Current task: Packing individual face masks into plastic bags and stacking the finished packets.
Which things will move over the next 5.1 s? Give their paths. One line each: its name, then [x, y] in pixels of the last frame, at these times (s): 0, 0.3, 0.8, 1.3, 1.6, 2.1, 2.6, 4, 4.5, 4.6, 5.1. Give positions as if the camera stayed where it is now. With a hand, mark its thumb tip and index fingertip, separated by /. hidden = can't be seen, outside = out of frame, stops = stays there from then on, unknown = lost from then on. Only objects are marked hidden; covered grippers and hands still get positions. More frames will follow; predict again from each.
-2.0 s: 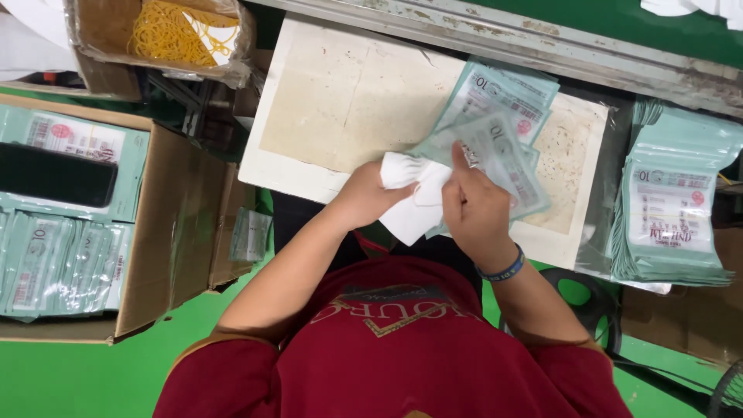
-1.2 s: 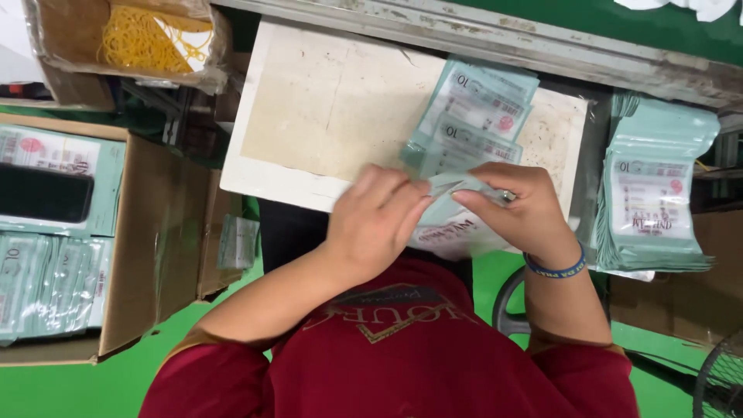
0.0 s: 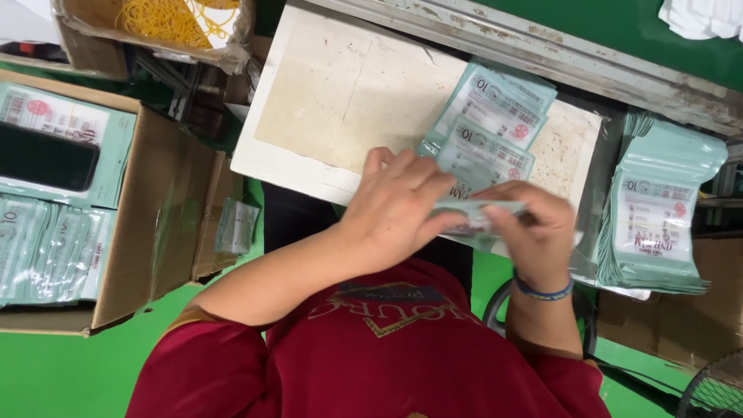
stack of white face masks: [470, 226] [460, 227] hidden hidden hidden outside outside outside hidden hidden hidden
teal printed plastic bag: [478, 218] [474, 218] outside outside outside outside outside outside hidden hidden hidden
small pile of teal plastic bags: [490, 128] [490, 128] [490, 128] [504, 131] [487, 117] [464, 142] [471, 136] stops
stack of white face masks: [702, 16] [702, 16] [702, 16] [702, 16] [702, 16] [702, 16] [702, 16] [510, 46] [374, 166] [370, 184] [388, 247]
left hand: [453, 214]/[443, 199] [440, 216]/[430, 207] [307, 19]/[295, 23] [452, 160]/[458, 120] [454, 138]/[437, 90] [376, 134]/[354, 92] [367, 137]/[353, 100] [480, 73]/outside [374, 190]/[367, 136] [369, 180]/[369, 144] [362, 240]/[371, 205]
right hand: [490, 207]/[486, 200] [498, 209]/[500, 205] [582, 195]/[624, 175] [515, 177]/[564, 157] [496, 148]/[535, 129] [499, 162]/[515, 141] [612, 83]/[685, 55] [517, 66]/[510, 40] [372, 175]/[388, 148] [371, 183]/[381, 150] [429, 194]/[429, 173]

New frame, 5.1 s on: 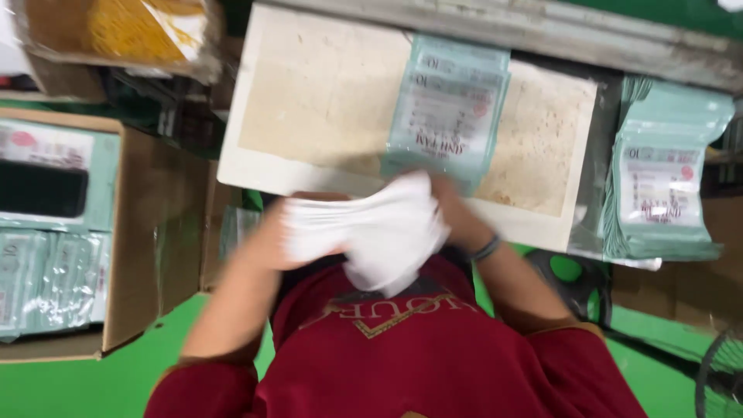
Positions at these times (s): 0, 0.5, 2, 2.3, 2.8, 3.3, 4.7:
stack of white face masks: [371, 230] [414, 240] [387, 146] [427, 176] [427, 227] [424, 216] outside
teal printed plastic bag: [446, 123] [444, 125] [442, 131] [412, 183] [421, 210] [426, 208] outside
left hand: [349, 225]/[356, 189] [382, 233]/[414, 208] [399, 167]/[406, 152] [399, 194]/[416, 177] [411, 199]/[403, 166] [414, 180]/[405, 173] [398, 173]/[394, 129]
right hand: [416, 173]/[414, 151] [438, 174]/[440, 166] [402, 175]/[405, 132] [390, 239]/[373, 205] [435, 194]/[435, 189] [477, 176]/[472, 163] [459, 178]/[497, 148]

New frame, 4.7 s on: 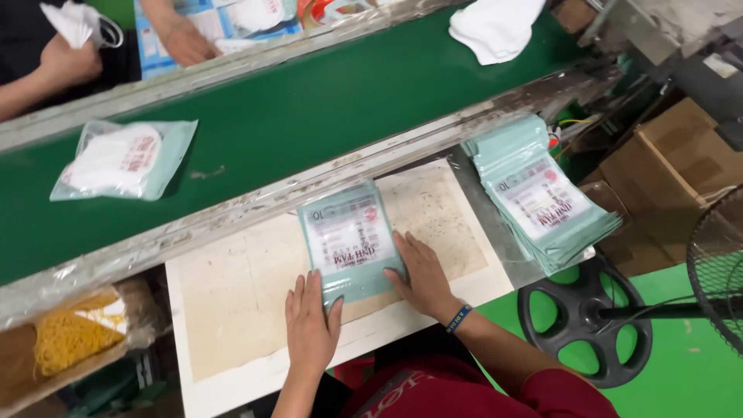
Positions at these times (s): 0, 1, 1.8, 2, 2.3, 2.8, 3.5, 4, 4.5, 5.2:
stack of white face masks: [493, 28] [493, 28] [348, 72] [297, 94] [296, 97] [313, 100] [296, 299] [302, 310] [306, 311] [317, 313]
left hand: [340, 301]/[316, 273] [337, 301]/[314, 273] [308, 262]/[286, 239] [262, 146]/[218, 131] [262, 89]/[234, 97] [310, 116]/[267, 77] [308, 306]/[264, 264] [311, 313]/[276, 268] [327, 312]/[288, 275] [327, 308]/[295, 281]
right hand: [388, 272]/[397, 235] [389, 271]/[400, 235] [367, 98]/[384, 84] [320, 122]/[337, 105] [321, 117]/[332, 101] [340, 92]/[344, 77] [313, 278]/[304, 255] [326, 301]/[306, 259] [328, 310]/[310, 267] [334, 308]/[319, 272]

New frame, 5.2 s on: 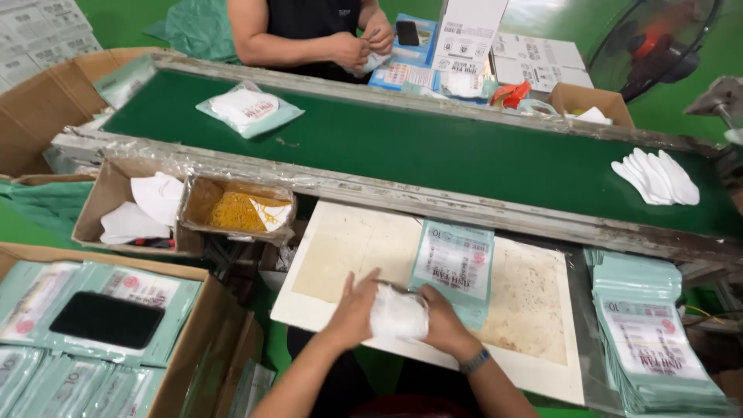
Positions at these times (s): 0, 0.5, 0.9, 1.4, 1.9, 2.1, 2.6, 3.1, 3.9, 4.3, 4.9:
stack of white face masks: [398, 313] [377, 301] [382, 317] [389, 347] [453, 258] [465, 280] [415, 312] [409, 342] [437, 372] [443, 373] [407, 306]
left hand: [394, 328]/[383, 288] [369, 316]/[372, 297] [376, 320]/[382, 298] [388, 330]/[388, 307] [395, 202]/[414, 152] [418, 183]/[453, 122] [380, 310]/[393, 277] [400, 343]/[406, 330] [430, 370]/[429, 345] [431, 367]/[437, 339] [412, 307]/[414, 301]
right hand: [398, 332]/[404, 296] [459, 397]/[453, 365] [463, 312]/[455, 263] [396, 337]/[397, 319] [454, 296]/[455, 274] [461, 308]/[468, 287] [407, 332]/[404, 296] [460, 313]/[456, 292] [443, 310]/[444, 305] [444, 293]/[433, 282] [430, 306]/[432, 281]

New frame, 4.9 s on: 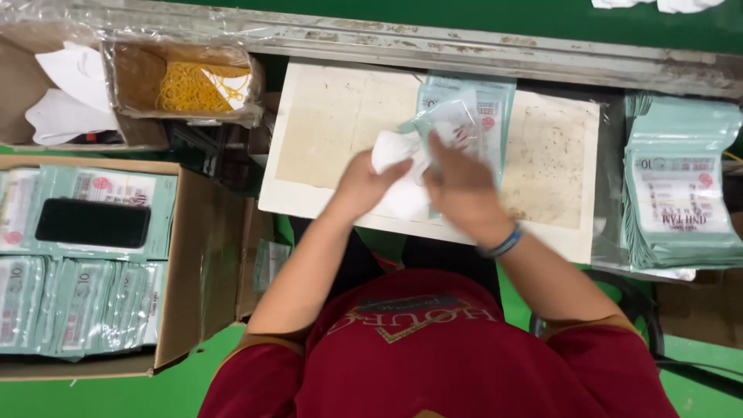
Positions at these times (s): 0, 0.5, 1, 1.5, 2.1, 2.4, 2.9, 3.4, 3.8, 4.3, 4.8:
stack of white face masks: [401, 172] [433, 156] [449, 234] [459, 230] outside outside stops
teal printed plastic bag: [455, 137] [427, 168] [452, 228] [472, 220] outside outside stops
stack of white face masks: hidden hidden hidden hidden hidden outside outside [354, 161] [368, 171] [366, 214] [441, 234]
left hand: [407, 174]/[409, 164] [407, 187]/[422, 172] [427, 225]/[426, 200] [444, 212]/[427, 207] outside outside outside [364, 187]/[350, 135] [372, 176]/[369, 149] [348, 211]/[356, 194] [426, 242]/[441, 214]
right hand: [428, 173]/[431, 141] [411, 202]/[407, 169] [454, 209]/[448, 195] [478, 203]/[478, 196] outside outside outside [373, 177]/[374, 150] [388, 181]/[386, 155] [451, 180]/[443, 165] [458, 168]/[462, 168]

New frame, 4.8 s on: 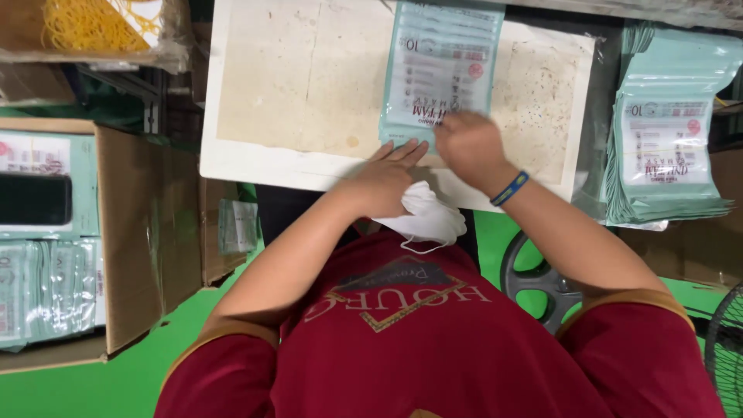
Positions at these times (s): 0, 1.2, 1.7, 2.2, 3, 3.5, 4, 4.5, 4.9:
stack of white face masks: [425, 216] [358, 143] [408, 118] [424, 216] [455, 180] [403, 149] outside outside hidden
teal printed plastic bag: [438, 91] [465, 132] [418, 112] [424, 203] [457, 170] [409, 138] outside outside hidden
stack of white face masks: outside outside outside outside outside outside outside outside [339, 127]
left hand: [406, 216]/[422, 186] [385, 142]/[386, 125] [390, 162]/[396, 141] [398, 196]/[404, 179] [399, 169]/[383, 165] [355, 101]/[350, 107] outside outside [345, 142]/[329, 51]
right hand: [442, 135]/[446, 135] [391, 156]/[397, 112] [382, 186]/[382, 172] [425, 183]/[427, 172] [510, 126]/[507, 120] [482, 97]/[482, 73] outside outside [407, 153]/[393, 75]

